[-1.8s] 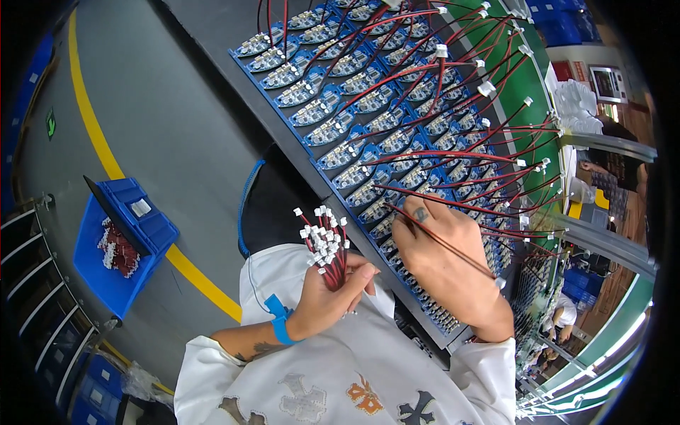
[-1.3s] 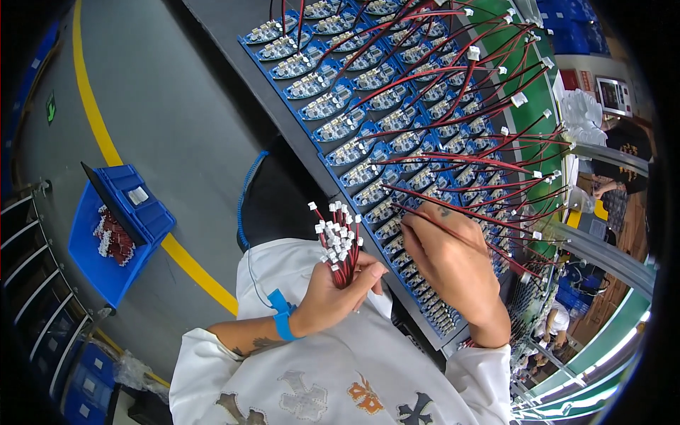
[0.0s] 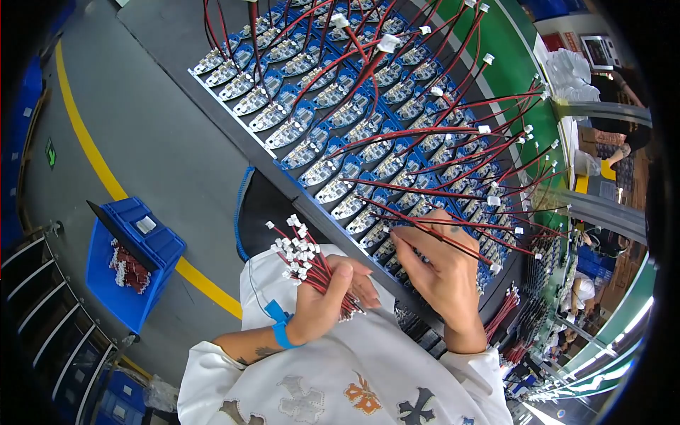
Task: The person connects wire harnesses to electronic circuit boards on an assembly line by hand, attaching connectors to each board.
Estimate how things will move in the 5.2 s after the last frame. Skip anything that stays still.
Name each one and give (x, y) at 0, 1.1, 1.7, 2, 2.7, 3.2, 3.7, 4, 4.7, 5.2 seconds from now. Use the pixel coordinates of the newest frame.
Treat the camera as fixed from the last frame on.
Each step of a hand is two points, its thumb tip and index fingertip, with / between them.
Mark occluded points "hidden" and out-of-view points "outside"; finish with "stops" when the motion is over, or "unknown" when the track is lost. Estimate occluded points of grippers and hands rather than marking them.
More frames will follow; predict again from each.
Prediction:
bundle of red and black wire harnesses: (316, 271) (332, 271) (320, 275) (334, 278) (333, 268) (337, 273) (344, 281) (353, 294) (324, 284) (325, 281)
red and black wire with white connectors: (414, 250) hidden (423, 268) stops
red and black wire with white connectors: hidden hidden (397, 316) (399, 294) (415, 258) (409, 250) hidden hidden hidden hidden
red and black wire with white connectors: hidden hidden hidden hidden hidden hidden hidden (378, 290) (455, 299) (416, 267)
left hand: (345, 267)/(364, 271) (366, 281)/(377, 283) (352, 275)/(368, 284) (375, 289)/(380, 290) (370, 277)/(379, 280) (372, 280)/(381, 281) (376, 291)/(383, 297) (381, 316)/(380, 321) (351, 278)/(368, 281) (354, 280)/(374, 284)
right hand: (408, 243)/(410, 232) (386, 287)/(381, 265) (437, 303)/(445, 299) (399, 301)/(402, 287) (412, 262)/(413, 248) (411, 260)/(408, 246) (407, 283)/(405, 254) (379, 305)/(384, 289) (438, 288)/(442, 281) (416, 274)/(417, 267)

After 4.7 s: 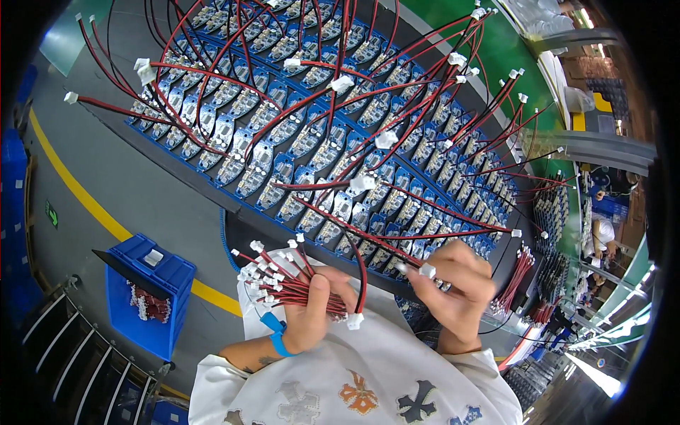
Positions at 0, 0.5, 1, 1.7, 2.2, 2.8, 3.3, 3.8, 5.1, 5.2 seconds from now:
bundle of red and black wire harnesses: (292, 289) (297, 285) (321, 284) (338, 303) (330, 295) (330, 287) (339, 284) (346, 283) (314, 290) (319, 288)
red and black wire with white connectors: (438, 285) (390, 254) (386, 240) hidden hidden hidden hidden hidden hidden hidden
red and black wire with white connectors: hidden hidden hidden (517, 297) (429, 214) (435, 213) (457, 223) (446, 215) hidden hidden
red and black wire with white connectors: hidden hidden hidden hidden hidden hidden hidden hidden (467, 246) (449, 238)
left hand: (317, 279)/(340, 278) (324, 280)/(350, 278) (350, 286)/(371, 289) (388, 297)/(409, 291) (375, 285)/(400, 282) (371, 283)/(390, 277) (376, 275)/(393, 278) (385, 282)/(389, 266) (359, 285)/(376, 279) (362, 283)/(383, 280)
right hand: (415, 274)/(418, 267) (392, 261)/(390, 255) (392, 265)/(389, 246) (516, 303)/(511, 296) (423, 214)/(424, 206) (423, 211)/(426, 201) (430, 222)/(427, 209) (418, 206)/(418, 199) (447, 238)/(452, 224) (434, 227)/(439, 223)

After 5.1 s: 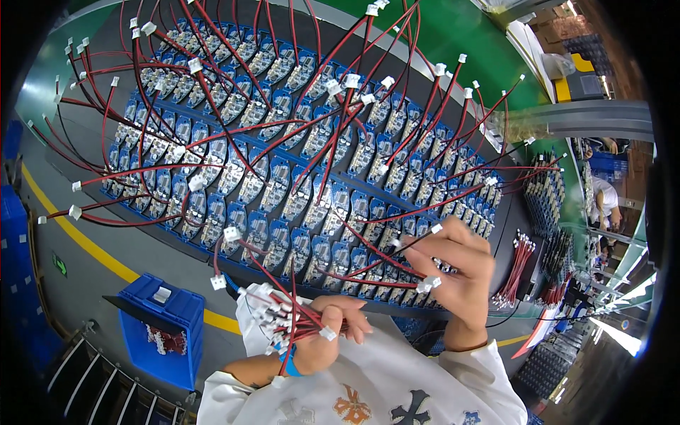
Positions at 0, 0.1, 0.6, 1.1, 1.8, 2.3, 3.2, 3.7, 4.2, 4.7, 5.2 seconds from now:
bundle of red and black wire harnesses: (289, 321) (297, 317) (301, 313) (303, 307) (326, 327) (281, 349) (308, 347) (353, 335) (335, 344) (342, 315) (332, 298)
red and black wire with white connectors: (438, 262) (421, 253) (413, 250) (415, 250) hidden hidden hidden hidden hidden hidden hidden
red and black wire with white connectors: hidden hidden hidden hidden (378, 315) (397, 295) (365, 273) hidden hidden hidden hidden
red and black wire with white connectors: hidden hidden hidden hidden hidden hidden hidden (363, 327) (446, 260) (408, 297) (417, 245)
left hand: (330, 313)/(350, 303) (337, 308)/(360, 302) (337, 303)/(357, 302) (335, 297)/(358, 296) (366, 323)/(378, 322) (314, 336)/(344, 328) (341, 333)/(366, 332) (373, 341)/(384, 331) (374, 317)/(402, 297) (390, 303)/(399, 299) (360, 302)/(361, 263)
right hand: (415, 256)/(417, 242) (404, 244)/(408, 240) (403, 243)/(401, 234) (395, 236)/(395, 231) (388, 311)/(389, 298) (388, 288)/(384, 280) (378, 288)/(377, 280) (365, 344)/(364, 331) (435, 251)/(434, 242) (420, 306)/(413, 297) (409, 239)/(413, 237)

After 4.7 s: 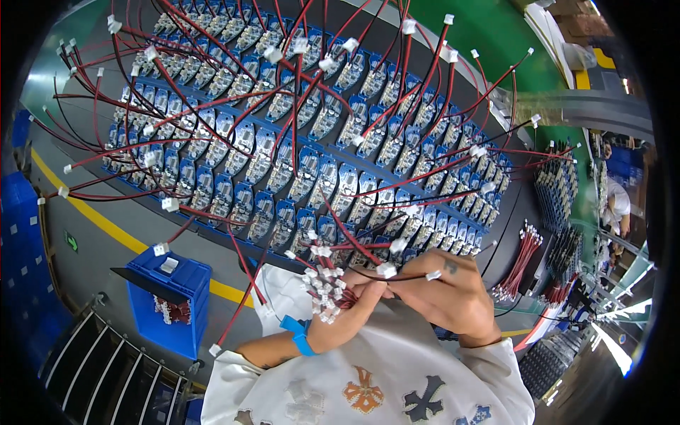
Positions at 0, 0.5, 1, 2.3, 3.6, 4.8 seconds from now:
bundle of red and black wire harnesses: (330, 291) (322, 273) (326, 281) (329, 317) (346, 377) (295, 362)
red and black wire with white connectors: (398, 279) (412, 224) (417, 223) hidden hidden hidden
red and black wire with white connectors: hidden hidden hidden (335, 307) (442, 248) (463, 236)
left hand: (380, 283)/(391, 280) (350, 279)/(354, 238) (355, 285)/(370, 264) (359, 318)/(361, 322) outside (343, 358)/(358, 360)
right hand: (410, 290)/(402, 280) (404, 217)/(408, 215) (408, 220)/(408, 217) (338, 323)/(341, 306) (430, 236)/(430, 226) (418, 237)/(422, 233)

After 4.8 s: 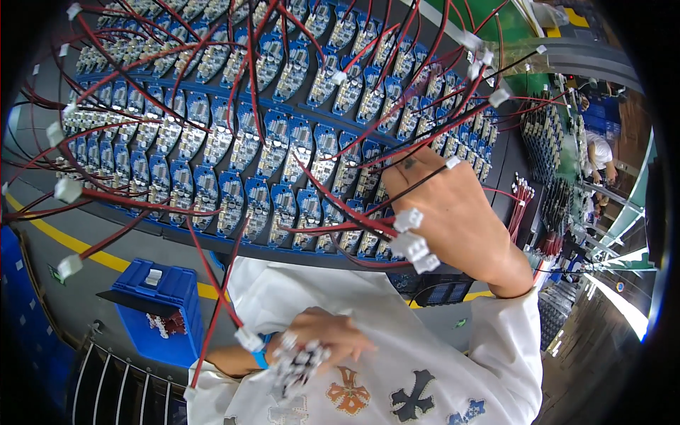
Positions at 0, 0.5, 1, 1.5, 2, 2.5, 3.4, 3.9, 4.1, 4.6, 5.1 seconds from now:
bundle of red and black wire harnesses: (300, 363) (348, 310) (346, 305) (363, 296) (355, 310) (285, 318) (292, 307) (351, 319) (320, 333) (310, 331) (336, 285)
red and black wire with white connectors: (467, 191) (478, 191) (464, 181) (482, 199) stops
red and black wire with white connectors: hidden hidden hidden (381, 279) (373, 298) (453, 259) (393, 242) (436, 259) stops
red and black wire with white connectors: hidden hidden hidden hidden hidden hidden hidden (357, 299) (368, 315) (390, 301) (421, 282)
left hand: (352, 349)/(368, 349) (375, 321)/(374, 328) (372, 315)/(365, 325) (380, 313)/(382, 312) (374, 326)/(388, 305) (325, 302)/(352, 280) (334, 289)/(356, 288) (369, 319)/(378, 304) (369, 322)/(378, 307) (367, 306)/(383, 292) (384, 289)/(388, 267)
right hand: (413, 201)/(417, 196) (421, 189)/(421, 181) (420, 193)/(417, 186) (400, 282)/(400, 267) (389, 310)/(385, 295) (459, 250)/(459, 247) (383, 257)/(379, 243) (361, 302)/(351, 283) (389, 321)/(385, 309) (444, 296)/(433, 287) (401, 280)/(403, 270)

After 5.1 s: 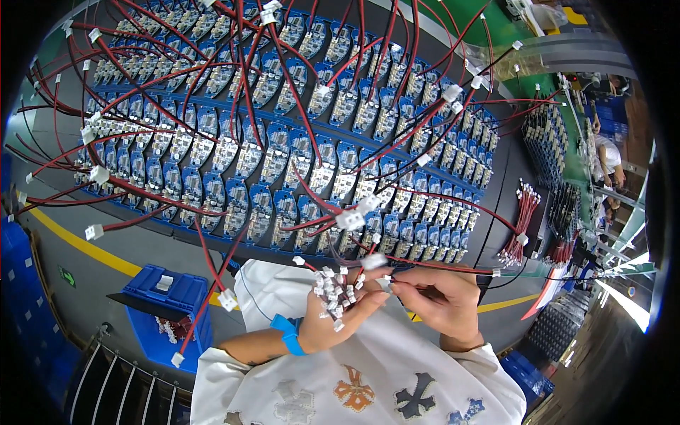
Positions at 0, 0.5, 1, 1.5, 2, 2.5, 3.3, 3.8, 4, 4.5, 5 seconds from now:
bundle of red and black wire harnesses: (337, 291) (326, 280) (327, 280) (358, 306) (387, 262) (357, 270) (343, 259) (348, 255) (349, 257) (396, 304) (361, 280)
red and black wire with white connectors: (420, 289) (396, 260) (394, 255) (422, 262) hidden hidden hidden hidden hidden hidden hidden
red and black wire with white connectors: hidden hidden hidden hidden hidden (423, 253) (439, 209) (457, 209) (461, 210) (465, 225) (465, 225)
red and black wire with white connectors: hidden hidden hidden hidden hidden hidden hidden hidden hidden (419, 301) (396, 276)
left hand: (384, 296)/(388, 274) (359, 272)/(353, 234) (362, 275)/(365, 247) (377, 311)/(388, 292) (409, 272)/(422, 272) (396, 274)/(410, 263) (381, 257)/(400, 257) (381, 257)/(399, 260) (386, 260)/(403, 259) (394, 316)/(411, 308) (396, 287)/(402, 288)
right hand: (400, 287)/(402, 277) (397, 253)/(395, 246) (390, 268)/(393, 256) (452, 285)/(450, 262) (463, 256)/(450, 244) (445, 243)/(443, 235) (425, 212)/(424, 200) (425, 219)/(424, 201) (424, 223)/(425, 212) (444, 307)/(445, 290) (415, 275)/(412, 265)

